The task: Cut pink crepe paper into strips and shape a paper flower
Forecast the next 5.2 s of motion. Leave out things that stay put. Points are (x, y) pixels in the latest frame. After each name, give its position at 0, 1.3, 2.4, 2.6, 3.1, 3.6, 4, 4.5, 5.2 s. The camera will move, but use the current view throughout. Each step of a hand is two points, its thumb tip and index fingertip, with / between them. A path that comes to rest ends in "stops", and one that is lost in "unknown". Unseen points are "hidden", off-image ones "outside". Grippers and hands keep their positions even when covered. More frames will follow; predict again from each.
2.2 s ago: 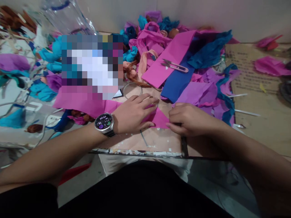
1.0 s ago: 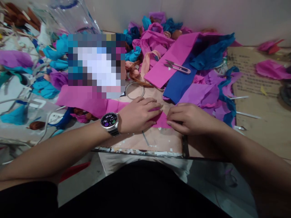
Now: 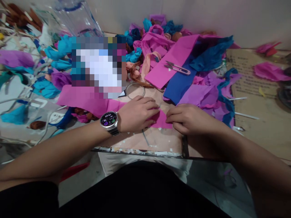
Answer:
long pink crepe paper strip: (162, 121) (162, 121) (162, 122) (162, 120) (159, 122) (157, 115) (155, 114) (150, 114) (144, 109)
left hand: (155, 121)/(160, 112) (155, 121)/(158, 113) (154, 120)/(162, 109) (154, 120)/(161, 106) (156, 114)/(153, 114) (159, 119)/(167, 105) (157, 109)/(156, 107) (154, 104)/(153, 102) (150, 96)/(151, 90)
right hand: (172, 121)/(166, 124) (174, 118)/(169, 121) (176, 120)/(176, 124) (175, 117)/(170, 121) (165, 117)/(164, 113) (163, 120)/(164, 120) (160, 117)/(159, 111) (157, 107)/(157, 107) (158, 102)/(157, 101)

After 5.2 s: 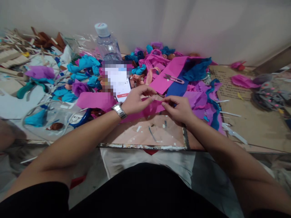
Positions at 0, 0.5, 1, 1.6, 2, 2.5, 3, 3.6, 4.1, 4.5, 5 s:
long pink crepe paper strip: (151, 110) (153, 111) (153, 113) (154, 114) (154, 114) (153, 114) (154, 113) (155, 113) (156, 112) stops
left hand: (156, 99)/(156, 94) (158, 103)/(156, 105) (158, 104)/(157, 106) (160, 106)/(159, 107) stops
right hand: (162, 104)/(161, 104) (160, 108)/(160, 107) (161, 110)/(159, 102) (162, 109)/(159, 105) (162, 108)/(159, 106) (162, 108)/(159, 107) (162, 108)/(159, 107) (162, 107)/(160, 106) stops

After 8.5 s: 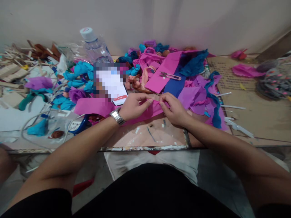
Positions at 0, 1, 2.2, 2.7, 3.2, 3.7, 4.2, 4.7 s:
left hand: (154, 101)/(153, 103) (153, 105)/(156, 107) (156, 106)/(152, 112) (150, 108)/(155, 109) (157, 106)/(154, 110) (152, 109)/(157, 103) (157, 109)/(157, 100) (156, 105)/(156, 102)
right hand: (160, 102)/(161, 105) (157, 106)/(156, 105) (158, 108)/(155, 108) stops

